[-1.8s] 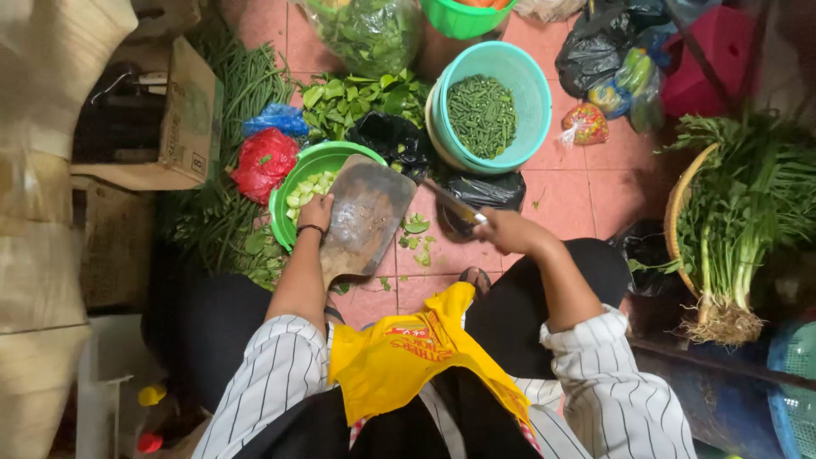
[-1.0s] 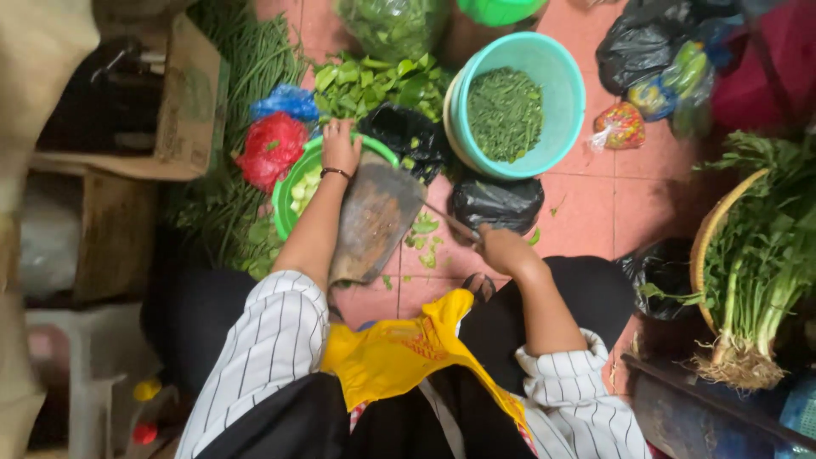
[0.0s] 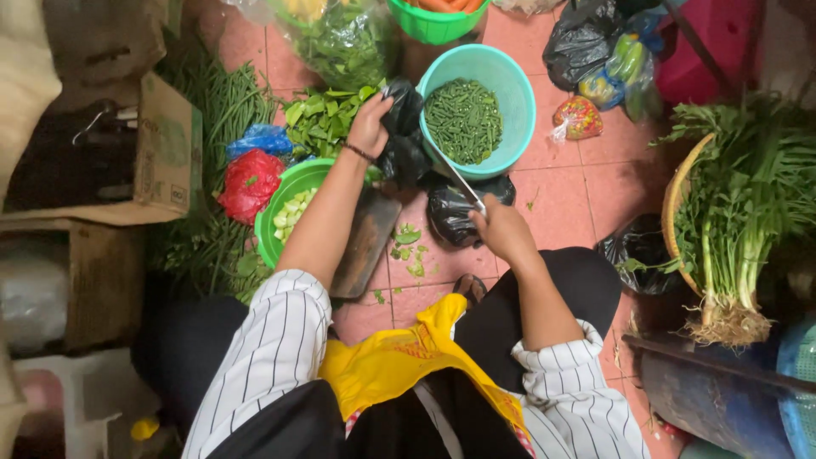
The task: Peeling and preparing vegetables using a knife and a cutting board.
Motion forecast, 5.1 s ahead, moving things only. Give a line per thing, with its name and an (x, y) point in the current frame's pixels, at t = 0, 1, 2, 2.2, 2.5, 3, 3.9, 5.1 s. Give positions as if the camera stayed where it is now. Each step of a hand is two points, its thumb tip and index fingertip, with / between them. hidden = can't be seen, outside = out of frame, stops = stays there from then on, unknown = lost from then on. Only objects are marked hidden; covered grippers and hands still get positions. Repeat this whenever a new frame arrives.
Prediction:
kitchen knife: (463, 184) (496, 170) (487, 182) (485, 188) (432, 204) (384, 225) (429, 203) (512, 177)
black plastic bag: (403, 134) (432, 291) (426, 274) (425, 277) (428, 284) (418, 277) (415, 257) (275, 165)
left hand: (393, 96)/(398, 88) (439, 272)/(441, 269) (419, 246)/(416, 242) (433, 251)/(432, 244) (435, 263)/(437, 259) (425, 262)/(424, 260) (404, 270)/(413, 224) (413, 259)/(410, 263)
right hand: (476, 217)/(486, 216) (499, 212)/(509, 209) (497, 220)/(506, 218) (496, 225)/(505, 223) (452, 247)/(455, 236) (428, 256)/(424, 255) (443, 252)/(443, 242) (496, 191)/(505, 190)

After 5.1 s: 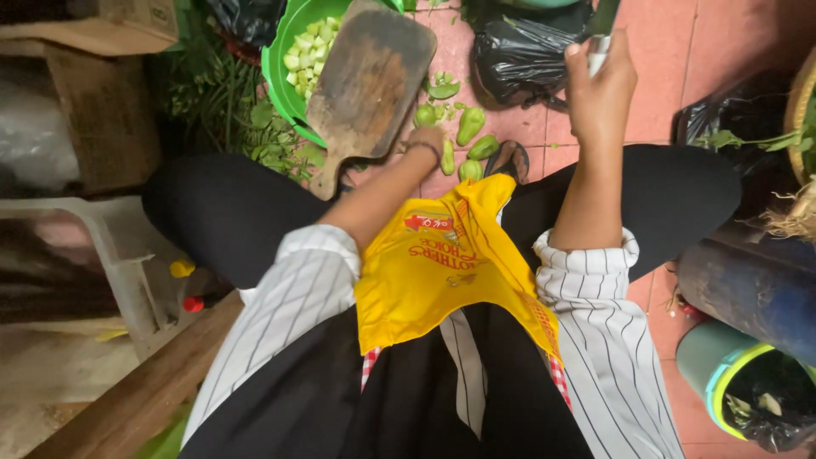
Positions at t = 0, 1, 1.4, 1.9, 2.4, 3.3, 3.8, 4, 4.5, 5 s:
kitchen knife: (602, 26) (421, 73) (426, 65) (426, 74) (427, 81) (427, 75) (423, 76) (427, 76) (430, 76) (484, 38)
wooden cutting board: (369, 80) (386, 69) (384, 72) (372, 84) (360, 105) stops
green chayote: hidden (348, 74) (356, 79) (370, 69) (401, 72) (405, 78) (429, 91) (432, 89) (437, 95) (457, 119)
left hand: (438, 134)/(434, 138) (361, 62)/(340, 64) (367, 63)/(341, 70) (378, 64)/(358, 53) (404, 80)/(388, 56) (422, 91)/(393, 66) (440, 99)/(439, 82) (442, 102)/(441, 79) (448, 105)/(445, 90) (465, 145)/(477, 102)
right hand: (571, 49)/(585, 48) (418, 107)/(423, 104) (425, 105)/(428, 104) (428, 111)/(438, 109) (436, 119)/(444, 121) (439, 116)/(451, 93) (444, 117)/(443, 90) (449, 117)/(447, 85) (452, 116)/(452, 83) (495, 93)/(496, 65)

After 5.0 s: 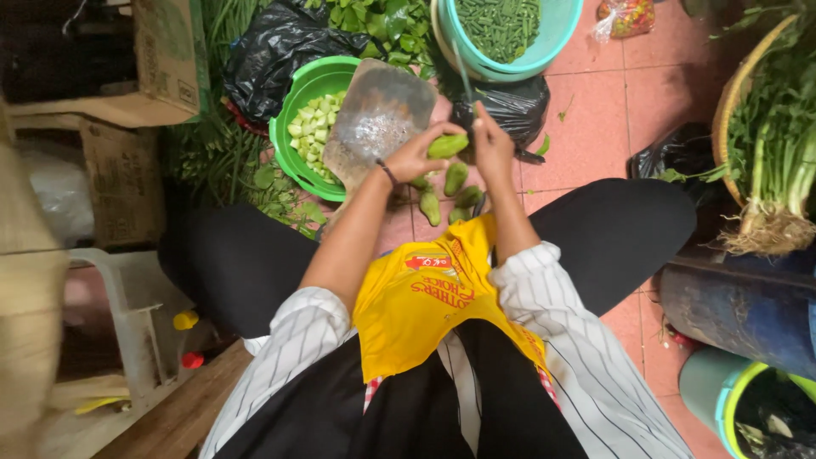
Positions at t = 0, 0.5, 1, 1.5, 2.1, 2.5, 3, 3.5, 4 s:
kitchen knife: (465, 79) (421, 102) (453, 98) (457, 132) (459, 123) (413, 137) (401, 142) stops
green chayote: (446, 145) (421, 123) (441, 122) (411, 102) (399, 106) (393, 129) (391, 137) (397, 132) (398, 131)
left hand: (455, 167)/(463, 130) (435, 130)/(425, 111) (440, 122)/(440, 102) (428, 118)/(403, 74) (390, 92)/(386, 78) (401, 127)/(383, 111) (389, 129)/(343, 114) (395, 124)/(349, 112) (394, 125)/(347, 111)
right hand: (478, 123)/(477, 100) (446, 144)/(442, 121) (466, 133)/(470, 121) (469, 149)/(482, 144) (455, 160)/(470, 145) (425, 173)/(433, 171) (415, 178)/(424, 181) (412, 179)/(422, 179) (411, 172)/(422, 168)

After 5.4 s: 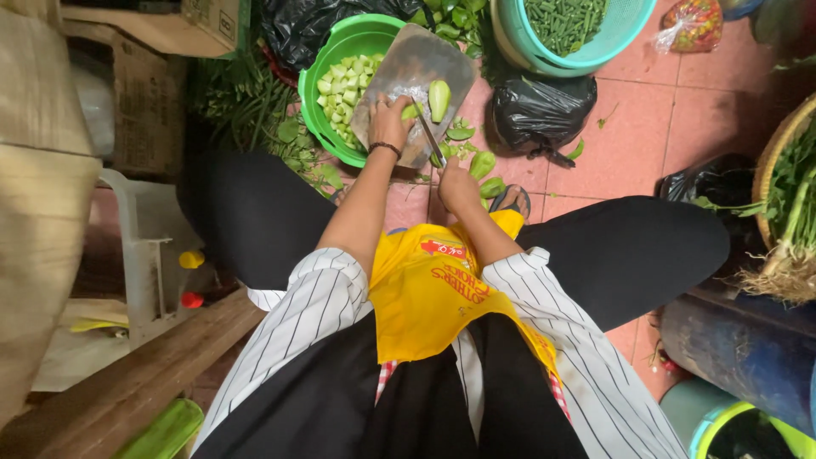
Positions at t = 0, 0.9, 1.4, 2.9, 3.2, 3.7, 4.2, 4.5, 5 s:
kitchen knife: (430, 135) (420, 139) (419, 151) (419, 141) (418, 143) (419, 140) (417, 145) (412, 147) (422, 141)
green chayote: (409, 112) (400, 120) (401, 123) (395, 121) (396, 122) (398, 120) (401, 118) stops
left hand: (413, 122)/(409, 104) (393, 124)/(358, 90) (394, 127)/(357, 93) (394, 134)/(393, 114) (394, 133)/(392, 114) (394, 136)/(393, 114) (399, 135)/(392, 116) (396, 136)/(385, 121) (396, 134)/(391, 114)

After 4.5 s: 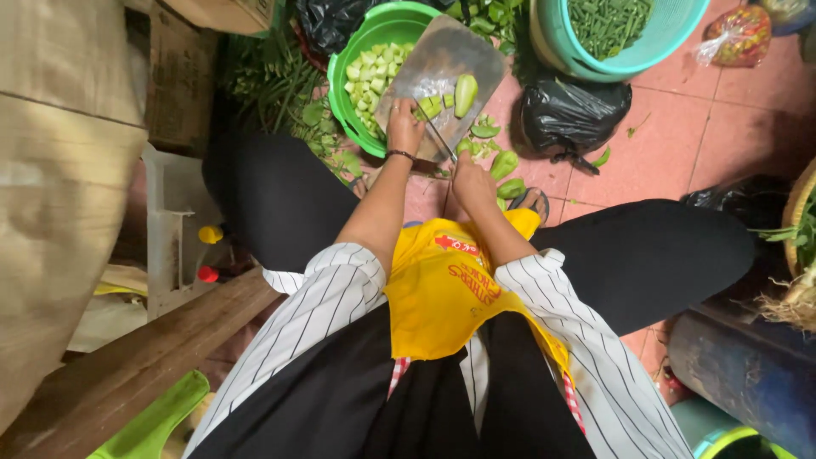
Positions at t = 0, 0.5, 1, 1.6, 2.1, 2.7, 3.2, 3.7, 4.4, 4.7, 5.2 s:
kitchen knife: (439, 135) (449, 130) (467, 121) (457, 130) (454, 131) (446, 140) (443, 139) (456, 116) (468, 117) (477, 112) (478, 111)
green chayote: (427, 108) (433, 106) (365, 64) hidden hidden hidden hidden hidden hidden hidden hidden
chayote half: (465, 93) (465, 93) (465, 93) (442, 110) (442, 108) (427, 113) (429, 113) (432, 95) (439, 96) (450, 91) (450, 91)
left hand: (422, 124)/(413, 108) (423, 122)/(420, 101) (368, 88)/(373, 66) (435, 121)/(440, 102) (436, 118)/(438, 103) (420, 119)/(386, 78) (423, 119)/(391, 78) (398, 118)/(428, 91) (433, 94)/(425, 80) (429, 122)/(430, 99) (419, 143)/(412, 116)
right hand: (453, 167)/(463, 168) (459, 159)/(470, 159) (476, 157)/(487, 157) (466, 166)/(475, 169) (461, 164)/(470, 165) (461, 167)/(471, 164) (460, 165)/(468, 163) (467, 155)/(477, 153) (475, 156)/(486, 154) (482, 148)/(491, 150) (484, 145)/(493, 147)

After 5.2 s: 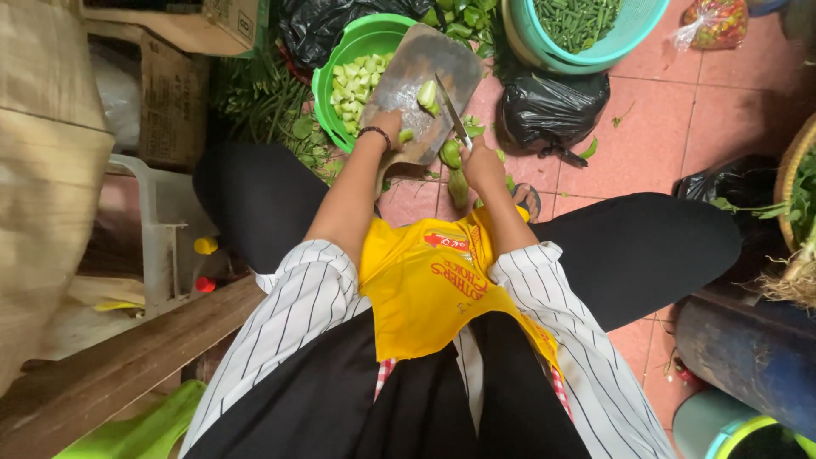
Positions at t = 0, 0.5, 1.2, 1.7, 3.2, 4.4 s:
kitchen knife: (454, 115) (449, 120) (433, 137) (429, 137) (416, 144) (490, 126)
chayote half: (428, 97) (425, 103) (407, 122) (412, 119) (407, 123) (355, 91)
left hand: (404, 151)/(396, 125) (423, 114)/(412, 91) (405, 136)/(399, 112) (412, 131)/(409, 111) (404, 137)/(396, 123) (370, 95)/(362, 86)
right hand: (462, 147)/(472, 149) (460, 153)/(469, 156) (448, 165)/(458, 165) (443, 170)/(452, 171) (433, 175)/(444, 176) (497, 167)/(508, 166)

